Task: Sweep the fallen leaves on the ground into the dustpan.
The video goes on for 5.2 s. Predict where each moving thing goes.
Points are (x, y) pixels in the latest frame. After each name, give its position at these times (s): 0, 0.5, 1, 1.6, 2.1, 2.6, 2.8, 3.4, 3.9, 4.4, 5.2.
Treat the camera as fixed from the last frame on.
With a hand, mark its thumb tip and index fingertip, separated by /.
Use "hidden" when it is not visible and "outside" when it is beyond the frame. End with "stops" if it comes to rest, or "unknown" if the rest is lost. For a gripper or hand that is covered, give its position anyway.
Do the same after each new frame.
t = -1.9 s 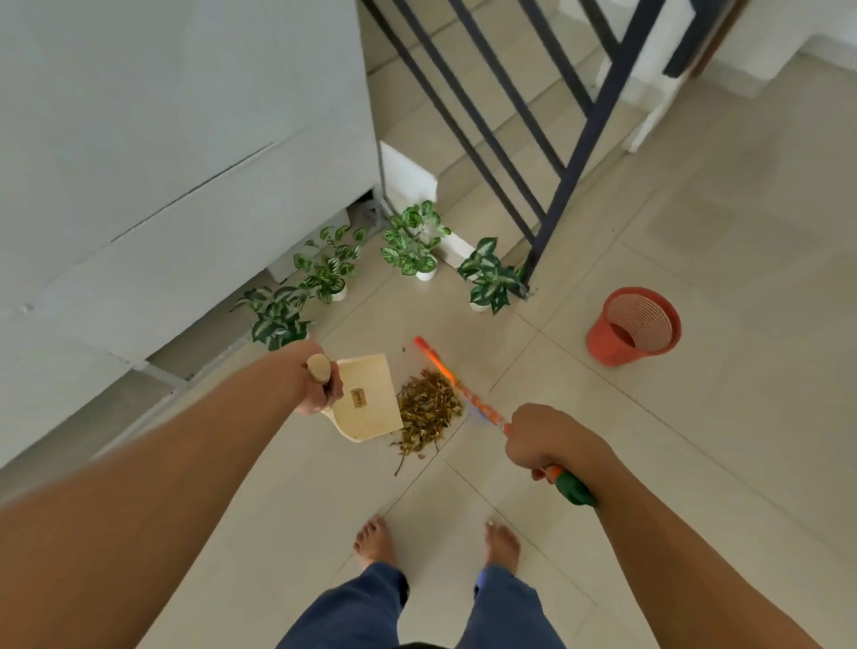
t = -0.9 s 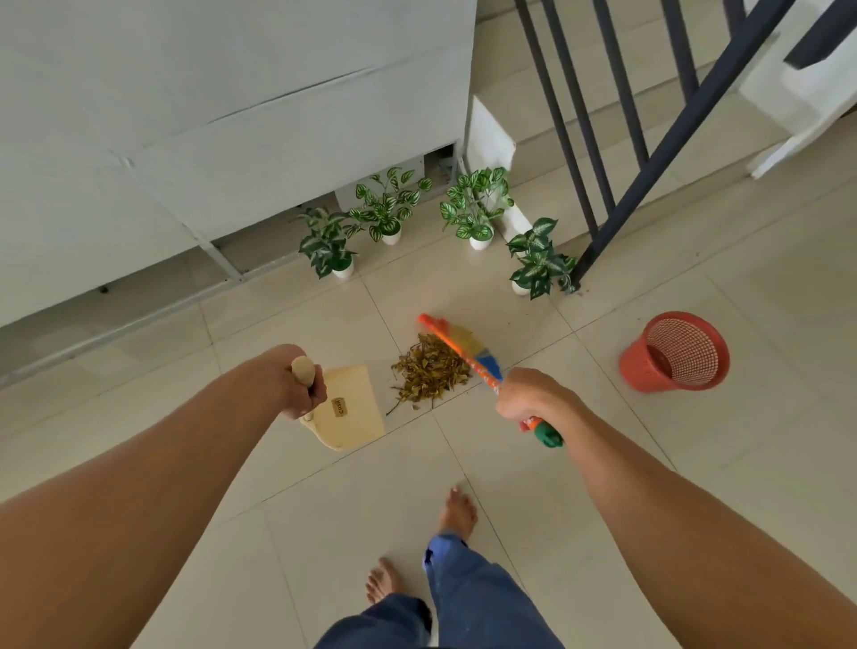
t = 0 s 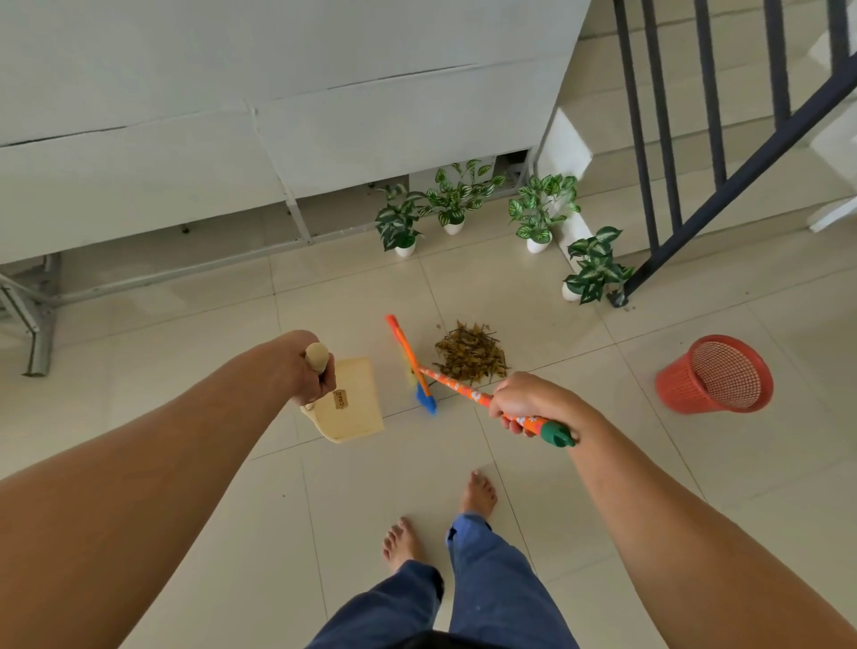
orange broom with multicolored bristles: (453, 384) (463, 340) (517, 316) (577, 274) (589, 297) (555, 307) (524, 319) (508, 329) (504, 345) (534, 354) (492, 360)
cream long-handled dustpan: (344, 399) hidden hidden (462, 316) (484, 308) (448, 326) (437, 332) (412, 344) (418, 329) hidden hidden
pile of dry brown leaves: (470, 353) (470, 353) (470, 353) (470, 353) (470, 353) (470, 353) (473, 358) (465, 360) (463, 361) (462, 365) (441, 369)
right hand: (497, 414)/(494, 413) (511, 371)/(506, 373) (553, 340)/(543, 337) (628, 302)/(621, 301) (614, 331)/(605, 329) (572, 348)/(571, 352) (556, 360)/(552, 360) (532, 370)/(533, 370) (531, 383)/(531, 384) (563, 409)/(559, 408) (521, 409)/(518, 406)

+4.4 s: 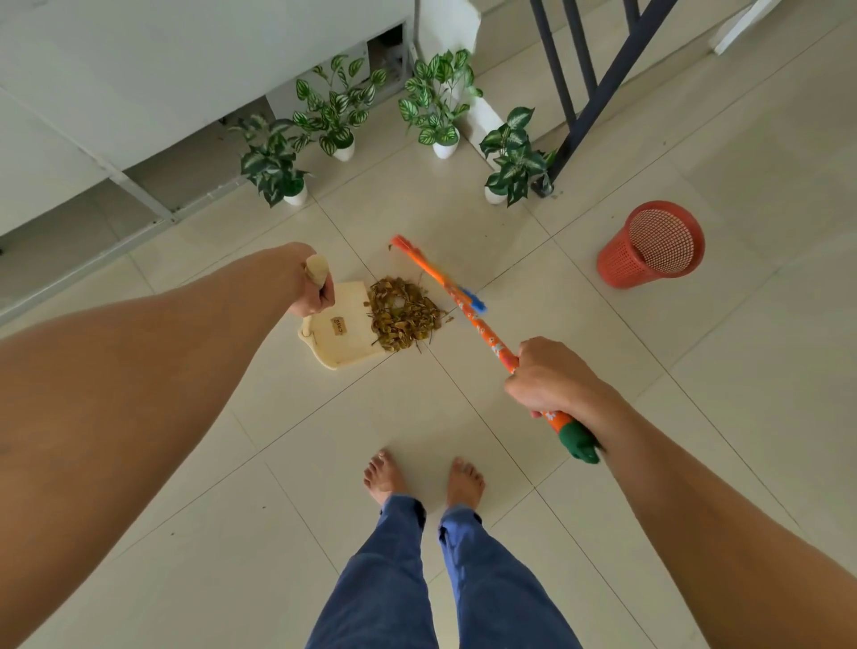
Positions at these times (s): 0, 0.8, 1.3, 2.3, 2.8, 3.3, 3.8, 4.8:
orange broom with multicolored bristles: (475, 321) (428, 341) (412, 335) (349, 283) (324, 305) (321, 326) (335, 343) (367, 367)
pile of dry brown leaves: (403, 313) (382, 323) (356, 328) hidden hidden hidden hidden hidden
right hand: (524, 381)/(519, 378) (478, 391)/(473, 384) (457, 393)/(452, 388) (404, 318)/(404, 322) (375, 326)/(365, 325) (376, 354)/(367, 354) (372, 361)/(365, 360) (430, 389)/(425, 391)

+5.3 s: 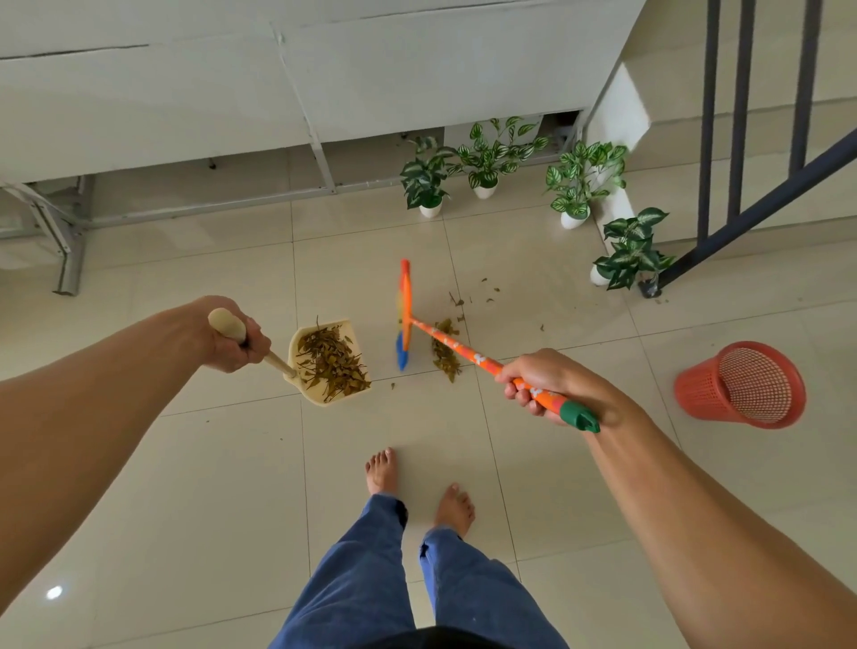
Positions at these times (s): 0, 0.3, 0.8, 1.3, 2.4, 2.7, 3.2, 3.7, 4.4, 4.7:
orange broom with multicolored bristles: (447, 340) (442, 376) (495, 308) (528, 299) (582, 319) (543, 326) (513, 330) (527, 316) (509, 340) (468, 335)
right hand: (500, 382)/(493, 383) (490, 402)/(489, 405) (527, 337)/(520, 337) (550, 328)/(548, 321) (597, 355)/(595, 361) (588, 390)/(586, 388) (550, 381)/(548, 379) (550, 356)/(550, 358) (523, 387)/(523, 387) (511, 401)/(505, 390)

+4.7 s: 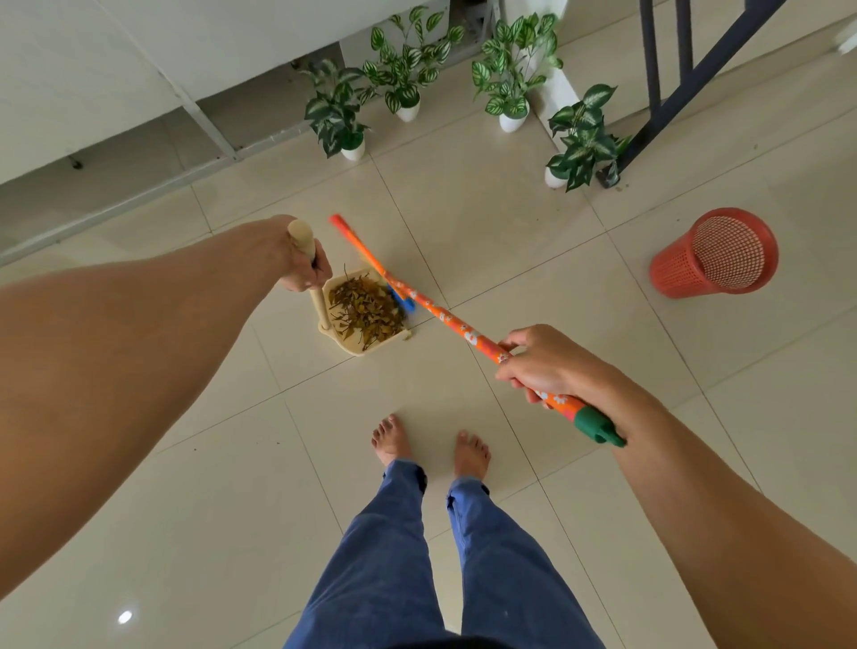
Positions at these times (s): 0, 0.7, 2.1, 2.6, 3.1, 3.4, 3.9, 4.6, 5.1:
orange broom with multicolored bristles: (439, 313) (422, 304) (442, 330) (451, 399) (368, 435) (371, 420) (354, 435) (323, 426) (348, 400)
cream long-handled dustpan: hidden hidden hidden hidden (302, 420) (278, 460) hidden hidden hidden
pile of dry brown leaves: hidden hidden hidden hidden (302, 423) (280, 464) hidden hidden hidden
right hand: (508, 376)/(497, 363) (487, 371)/(480, 361) (503, 357)/(502, 354) (519, 460)/(519, 456) (437, 486)/(433, 472) (417, 479)/(423, 463) (415, 486)/(417, 473) (394, 471)/(399, 459) (403, 450)/(406, 443)

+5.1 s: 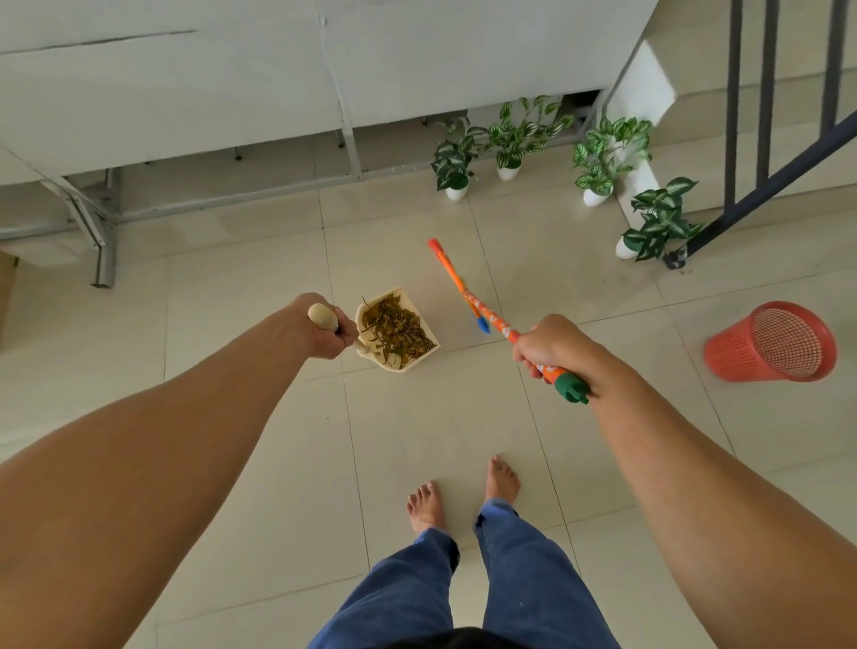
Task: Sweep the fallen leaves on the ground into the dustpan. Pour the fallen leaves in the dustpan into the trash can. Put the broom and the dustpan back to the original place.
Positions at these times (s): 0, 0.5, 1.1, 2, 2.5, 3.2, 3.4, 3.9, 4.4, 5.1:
orange broom with multicolored bristles: (486, 313) (598, 301) outside outside outside outside outside outside outside outside
cream long-handled dustpan: hidden hidden (713, 338) outside outside outside outside outside outside (827, 279)
pile of dry brown leaves: hidden hidden (700, 334) outside outside outside outside outside outside hidden
right hand: (522, 357)/(521, 359) (625, 357)/(621, 369) outside outside outside outside outside outside outside outside

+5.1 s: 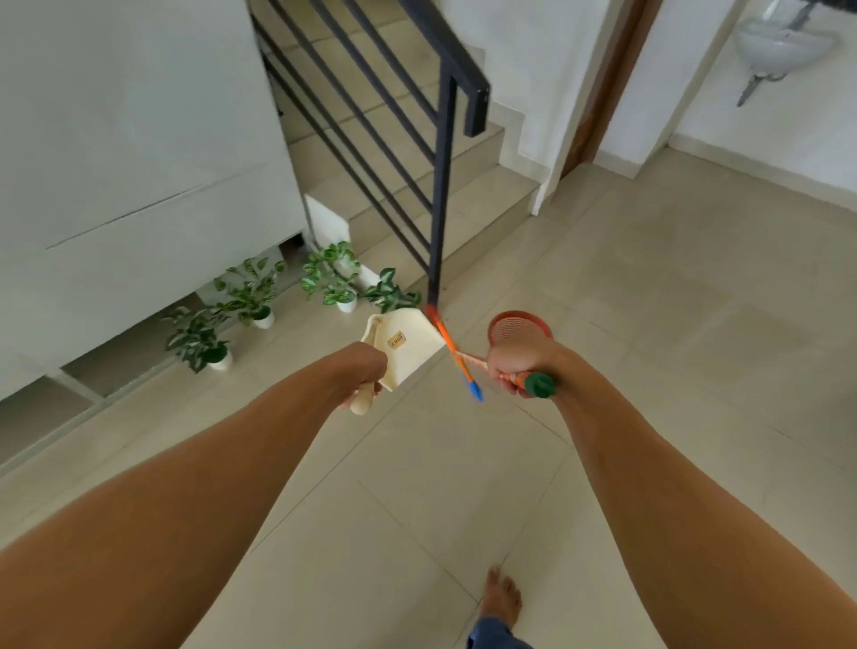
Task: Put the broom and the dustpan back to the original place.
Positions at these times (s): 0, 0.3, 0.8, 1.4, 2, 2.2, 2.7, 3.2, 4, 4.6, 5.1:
orange broom with multicolored bristles: (473, 360) (295, 444) outside outside outside outside outside outside outside outside outside
cream long-handled dustpan: (399, 341) (225, 448) outside outside outside outside outside outside outside outside outside
left hand: (371, 373)/(378, 372) (197, 480)/(212, 475) outside outside outside outside outside outside outside outside outside
right hand: (504, 372)/(496, 377) (326, 447)/(312, 449) (10, 485)/outside outside outside outside outside outside outside outside outside

